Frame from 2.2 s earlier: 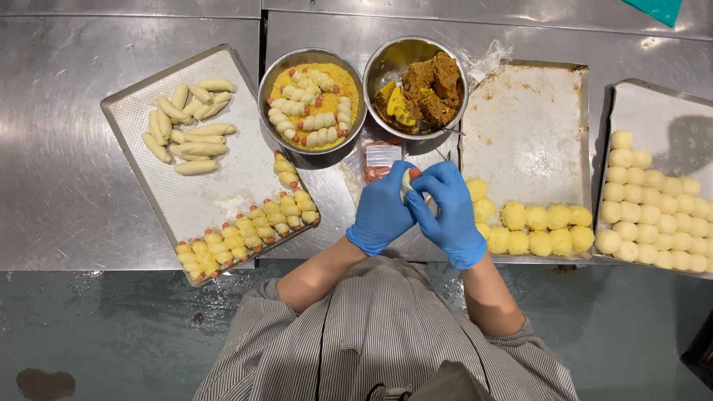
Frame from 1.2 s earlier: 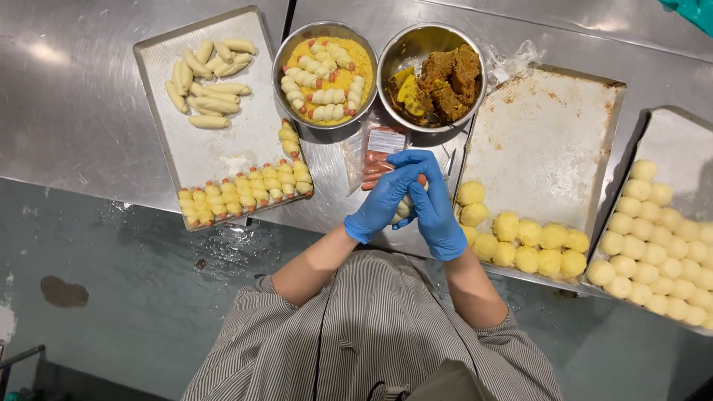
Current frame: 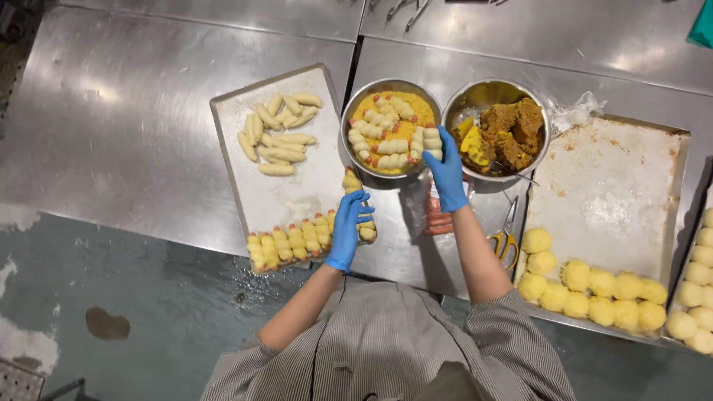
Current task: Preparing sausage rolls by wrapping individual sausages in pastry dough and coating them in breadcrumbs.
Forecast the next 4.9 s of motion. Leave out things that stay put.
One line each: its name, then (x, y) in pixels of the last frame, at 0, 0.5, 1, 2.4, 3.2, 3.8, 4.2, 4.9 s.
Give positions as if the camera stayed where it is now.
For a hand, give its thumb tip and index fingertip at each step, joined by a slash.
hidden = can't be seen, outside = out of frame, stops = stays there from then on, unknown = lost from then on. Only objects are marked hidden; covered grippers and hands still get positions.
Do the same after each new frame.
steel bowl of breadcrumbs: (391, 128) (391, 128) (373, 133) (378, 141) stops
dough-wrapped sausage: (432, 143) (402, 109) (402, 109) (385, 122) (383, 115) (379, 118) (377, 121) (376, 127)
left hand: (355, 202)/(364, 194) (316, 195)/(322, 191) (358, 171)/(353, 168) (359, 179)/(355, 174) stops
right hand: (424, 153)/(438, 126) (423, 159)/(437, 138) (405, 148)/(411, 124) (395, 130)/(399, 115) (384, 118)/(391, 109) (381, 126)/(386, 104) (377, 122)/(387, 108) (370, 123)/(385, 128)

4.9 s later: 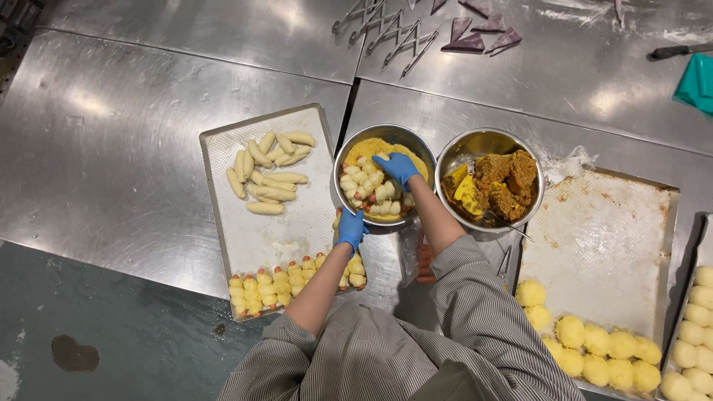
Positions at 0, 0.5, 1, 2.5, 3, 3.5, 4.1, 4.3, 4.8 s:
dough-wrapped sausage: (382, 162) (392, 158) (355, 156) (315, 234) stops
dough-wrapped sausage: hidden hidden (386, 178) (374, 165) (378, 163) (383, 162) (383, 164) (378, 163) (295, 215)
left hand: (362, 209)/(359, 208) (352, 191)/(335, 180) (369, 168)/(357, 156) (355, 238)/(335, 212) (356, 238)/(337, 214) (354, 235)/(339, 211) (347, 227)/(343, 209) (367, 199)/(350, 178) (306, 218)/(293, 209)
right hand: (375, 156)/(388, 160) (385, 165)/(389, 154) (383, 179)/(382, 163) (366, 164)/(383, 154) (372, 159)/(383, 160) (375, 166)/(383, 158) (379, 174)/(385, 161) (377, 170)/(386, 157) (378, 206)/(369, 193)

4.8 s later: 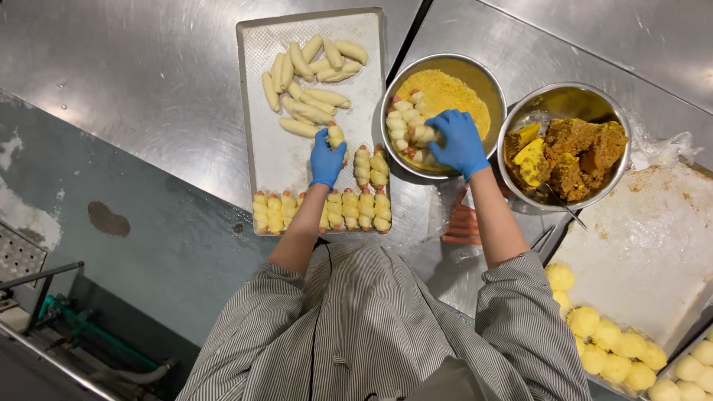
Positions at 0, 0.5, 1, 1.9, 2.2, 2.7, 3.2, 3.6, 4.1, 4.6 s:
dough-wrapped sausage: (335, 137) (337, 166) stops
dough-wrapped sausage: (423, 134) (438, 104) (442, 103) (457, 97) (459, 108) (338, 130) (325, 159) (320, 171) stops
dough-wrapped sausage: hidden hidden hidden hidden hidden (460, 120) (450, 99) (450, 105) (438, 103) (432, 113)
left hand: (345, 143)/(333, 130) (372, 166)/(366, 136) (393, 189)/(397, 153) (406, 162)/(401, 135) (452, 127)/(455, 88) (346, 138)/(332, 122) (344, 162)/(328, 143) (399, 193)/(404, 158) stops
right hand: (430, 146)/(424, 129) (437, 113)/(445, 92) (427, 101)/(441, 103) (443, 101)/(455, 87) (450, 111)/(461, 98) (454, 129)/(473, 108) (436, 106)/(451, 95) (438, 100)/(449, 103) (432, 104)/(440, 97) (426, 122)/(439, 103)

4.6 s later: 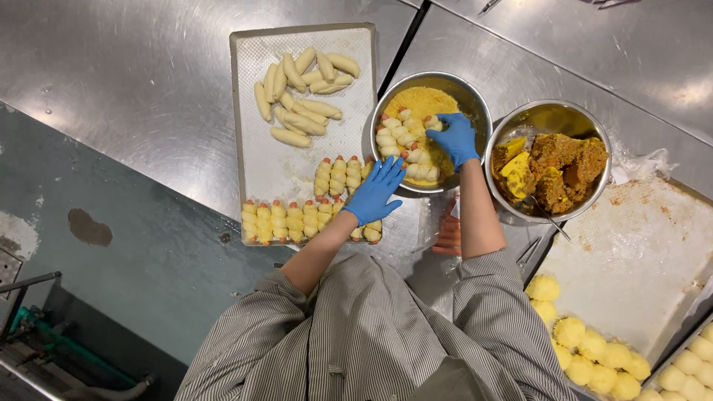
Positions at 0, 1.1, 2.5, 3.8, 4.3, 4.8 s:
dough-wrapped sausage: (433, 125) (313, 145) (308, 179) stops
dough-wrapped sausage: hidden hidden (419, 130) (298, 165) (292, 182) (292, 182)
dough-wrapped sausage: hidden hidden (403, 132) (403, 134) (440, 113) (433, 117)
left hand: (401, 203)/(405, 168) (324, 151)/(309, 142) (347, 175)/(338, 156) (310, 175)/(296, 161) (337, 181)/(317, 154) (402, 216)/(403, 177)
right hand: (428, 133)/(439, 114) (433, 123)/(443, 120) (419, 139)/(428, 122) (398, 140)/(408, 125) (433, 127)/(450, 107) (412, 142)/(440, 109)

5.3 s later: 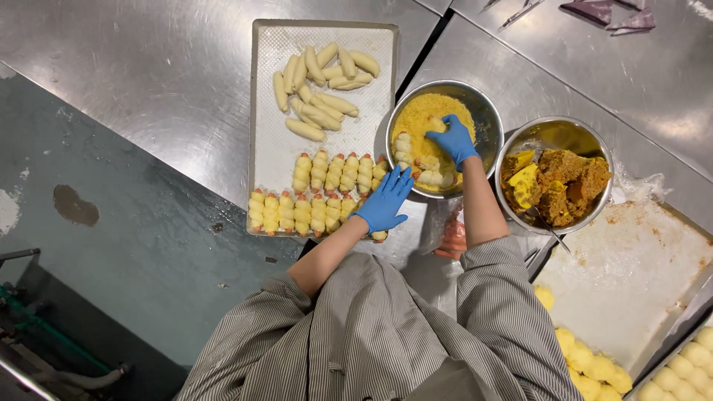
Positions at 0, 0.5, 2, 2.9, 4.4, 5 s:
dough-wrapped sausage: (438, 126) (441, 126) (293, 155) (294, 158) (291, 165) (291, 165)
dough-wrapped sausage: hidden hidden (456, 115) (454, 127) (449, 133) (288, 136)
left hand: (406, 217)/(410, 178) (406, 217)/(410, 177) (299, 160)/(283, 146) (312, 178)/(309, 169) (430, 151)/(429, 125) (295, 146)/(281, 132)
right hand: (428, 134)/(446, 118) (435, 131)/(450, 128) (436, 144)/(464, 106) (436, 140)/(453, 115) (440, 140)/(450, 126) (435, 183)/(435, 167)

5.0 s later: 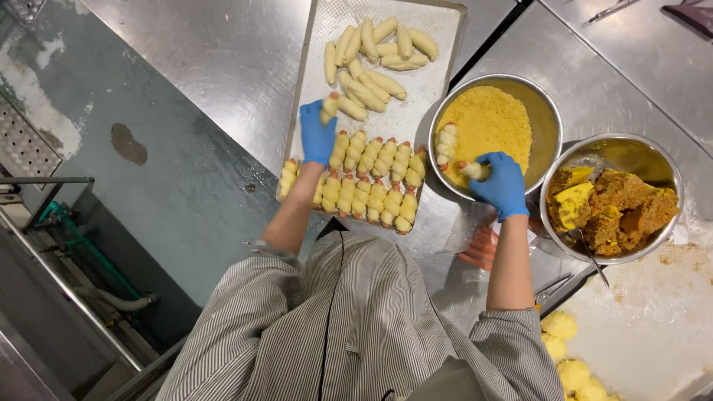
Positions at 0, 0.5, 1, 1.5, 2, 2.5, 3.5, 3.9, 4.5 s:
steel bowl of breadcrumbs: (495, 138) (495, 138) (495, 138) (495, 138) (495, 138) (506, 123) (494, 125) stops
dough-wrapped sausage: (330, 108) (316, 132) stops
dough-wrapped sausage: (474, 170) (494, 138) (488, 132) (482, 126) (495, 130) (504, 120) (315, 111) (299, 127) (295, 132)
left hand: (335, 119)/(323, 103) (319, 138)/(309, 126) (349, 133)/(336, 117) (400, 124)/(399, 109) (480, 136)/(484, 113) (504, 140)/(494, 124) (320, 122)/(310, 106) (300, 140)/(292, 130) (335, 151)/(337, 141)
right hand: (473, 179)/(477, 162) (472, 147)/(490, 121) (479, 140)/(507, 120) (477, 134)/(494, 119) (502, 139)/(524, 123) (520, 156)/(536, 134) (521, 153)/(547, 138) (521, 151)/(545, 137) (516, 150)/(539, 136)

